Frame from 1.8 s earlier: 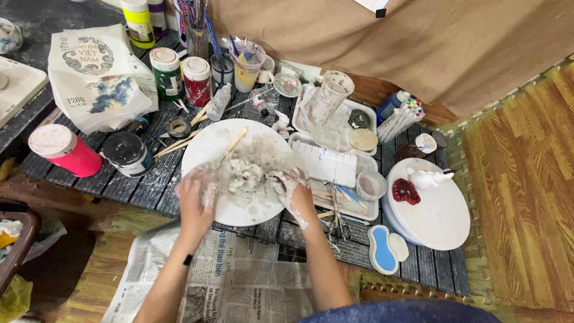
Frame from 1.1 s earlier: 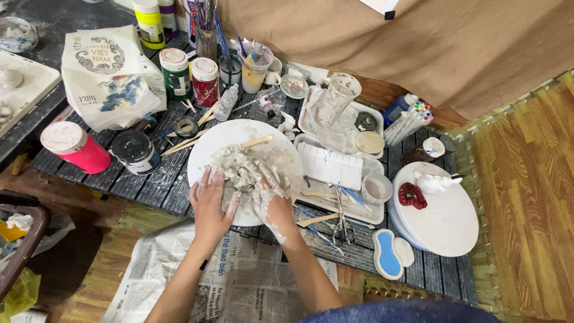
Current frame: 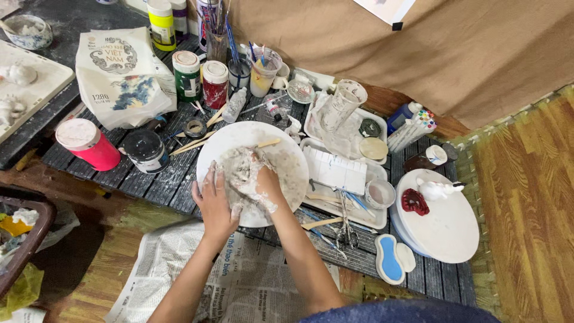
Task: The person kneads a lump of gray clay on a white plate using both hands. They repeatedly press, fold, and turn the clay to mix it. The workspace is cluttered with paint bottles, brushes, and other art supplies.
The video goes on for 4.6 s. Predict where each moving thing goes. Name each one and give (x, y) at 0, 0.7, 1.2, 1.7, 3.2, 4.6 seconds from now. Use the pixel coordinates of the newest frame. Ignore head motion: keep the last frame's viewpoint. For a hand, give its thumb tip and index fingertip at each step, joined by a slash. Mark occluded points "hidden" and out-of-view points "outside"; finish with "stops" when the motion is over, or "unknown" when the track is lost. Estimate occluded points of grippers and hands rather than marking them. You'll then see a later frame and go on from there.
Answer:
lump of gray clay: (242, 169) (264, 190) (260, 194) (252, 193) (251, 181) (283, 180)
left hand: (245, 200)/(222, 171) (242, 206)/(224, 176) (241, 201)/(225, 175) (239, 199)/(224, 176) (234, 200)/(218, 176) (238, 201)/(233, 186)
right hand: (233, 178)/(244, 147) (272, 184)/(272, 171) (276, 208)/(267, 181) (249, 200)/(254, 181) (240, 189)/(243, 178) (308, 172)/(295, 167)

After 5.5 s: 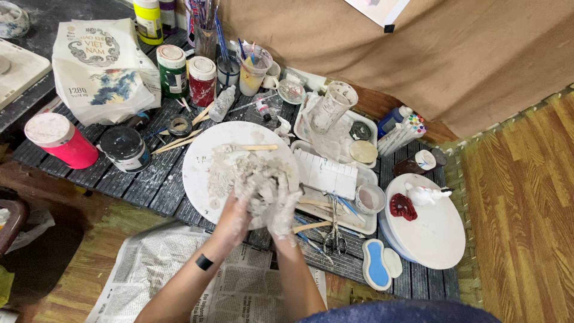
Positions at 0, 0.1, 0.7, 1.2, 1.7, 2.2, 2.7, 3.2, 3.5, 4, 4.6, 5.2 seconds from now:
lump of gray clay: (261, 184) (256, 186) (252, 187) (281, 198) (277, 186) (266, 185) (235, 180) (278, 187) (275, 182) (256, 178) (253, 177) (248, 179)
left hand: (253, 187)/(257, 176) (239, 178)/(252, 175) (256, 173)/(253, 170) (243, 197)/(254, 163) (250, 205)/(245, 176) (250, 192)/(250, 169) (192, 157)/(216, 168) (285, 200)/(292, 180) (276, 192)/(267, 160) (239, 173)/(248, 161) (225, 197)/(218, 174) (236, 202)/(225, 179)
right hand: (282, 181)/(273, 161) (276, 187)/(269, 163) (282, 191)/(268, 172) (317, 184)/(286, 160) (289, 185)/(280, 168) (254, 202)/(266, 171) (266, 177)/(262, 163) (297, 174)/(280, 161) (293, 174)/(291, 168) (271, 171)/(269, 163) (280, 155)/(291, 144) (244, 182)/(250, 169)

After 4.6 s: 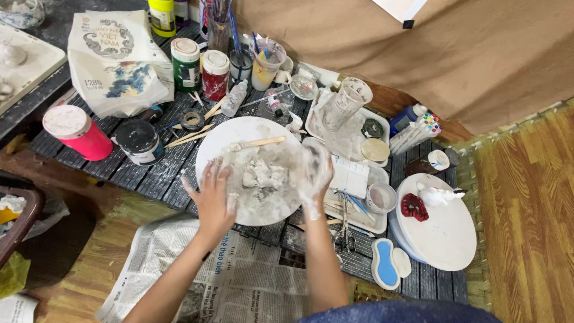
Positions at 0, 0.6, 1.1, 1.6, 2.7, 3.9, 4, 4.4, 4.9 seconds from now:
lump of gray clay: (264, 174) (258, 176) (263, 182) (253, 179) (274, 180) (271, 185) (269, 183) (272, 179) (271, 177)
left hand: (236, 194)/(228, 170) (246, 199)/(236, 176) (246, 201)/(236, 180) (223, 191)/(217, 170) (254, 197)/(246, 179) (261, 193)/(252, 177) (260, 198)/(253, 178) (258, 186)/(252, 169) (251, 179)/(255, 164)
right hand: (291, 153)/(303, 142) (253, 178)/(260, 166) (268, 183)/(281, 160) (255, 185)/(248, 171) (281, 195)/(285, 177) (277, 187)/(279, 175) (274, 187)/(282, 169) (287, 180)/(291, 166) (285, 178)/(283, 165)

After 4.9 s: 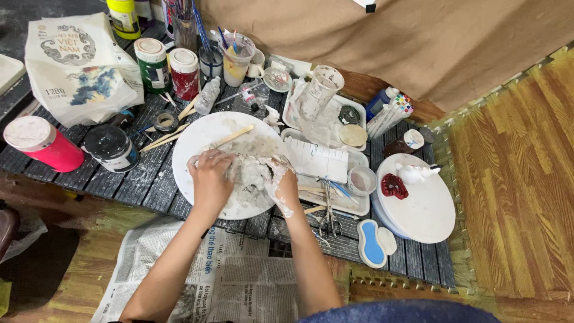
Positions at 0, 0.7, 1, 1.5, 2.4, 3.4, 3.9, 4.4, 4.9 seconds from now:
left hand: (231, 176)/(233, 160) (247, 184)/(245, 169) (250, 177)/(251, 166) (252, 180)/(250, 166) (241, 194)/(236, 184) (231, 196)/(223, 174) (231, 189)/(222, 169) stops
right hand: (264, 172)/(262, 159) (272, 178)/(271, 166) (265, 181)/(266, 171) (262, 178)/(261, 168) (267, 185)/(268, 174) (272, 184)/(271, 169) (264, 195)/(270, 174) (274, 185)/(282, 168) (281, 186)/(291, 167)

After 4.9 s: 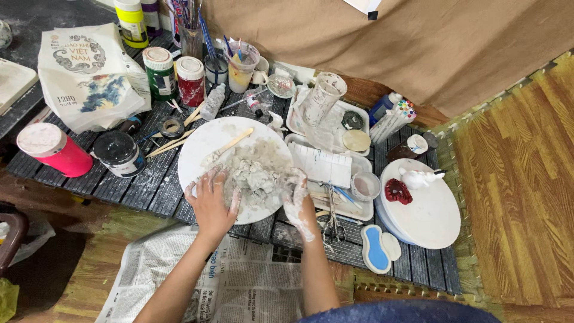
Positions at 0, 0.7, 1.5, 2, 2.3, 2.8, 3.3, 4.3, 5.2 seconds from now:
lump of gray clay: (257, 179) (257, 179) (257, 179) (257, 179) (257, 179) (257, 179) (257, 179) (257, 179) (246, 171)
left hand: (237, 193)/(223, 173) (250, 208)/(249, 197) (248, 197)/(246, 175) (247, 200)/(241, 182) (253, 202)/(246, 186) (237, 187)/(234, 174) (215, 192)/(233, 169) (237, 203)/(234, 180) (230, 191)/(214, 173)
right hand: (284, 187)/(294, 169) (275, 199)/(274, 180) (288, 188)/(284, 177) (309, 186)/(283, 168) (310, 190)/(281, 168) (298, 191)/(280, 173) (251, 202)/(261, 179) (261, 187)/(266, 175) (250, 182)/(249, 157)

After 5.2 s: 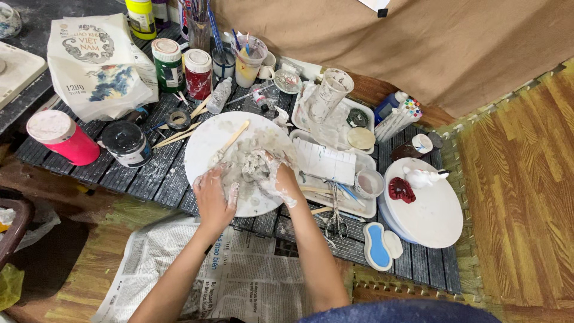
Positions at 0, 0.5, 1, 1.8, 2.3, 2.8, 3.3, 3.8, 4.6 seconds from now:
lump of gray clay: (256, 166) (257, 171) (259, 168) (260, 166) (254, 173) (260, 180) (264, 175) (262, 174) (252, 173)
left hand: (236, 186)/(221, 168) (239, 190)/(226, 172) (236, 187)/(223, 170) (237, 189)/(225, 172) (234, 191)/(219, 171) (234, 193)/(222, 170) (244, 200)/(231, 180) (246, 197)/(243, 190) (253, 213)/(237, 192)
right hand: (257, 178)/(256, 153) (256, 186)/(253, 165) (248, 176)/(252, 156) (265, 166)/(271, 143) (250, 172)/(252, 159) (245, 200)/(252, 172) (281, 175)/(291, 155) (275, 170)/(279, 159) (249, 170)/(251, 149)

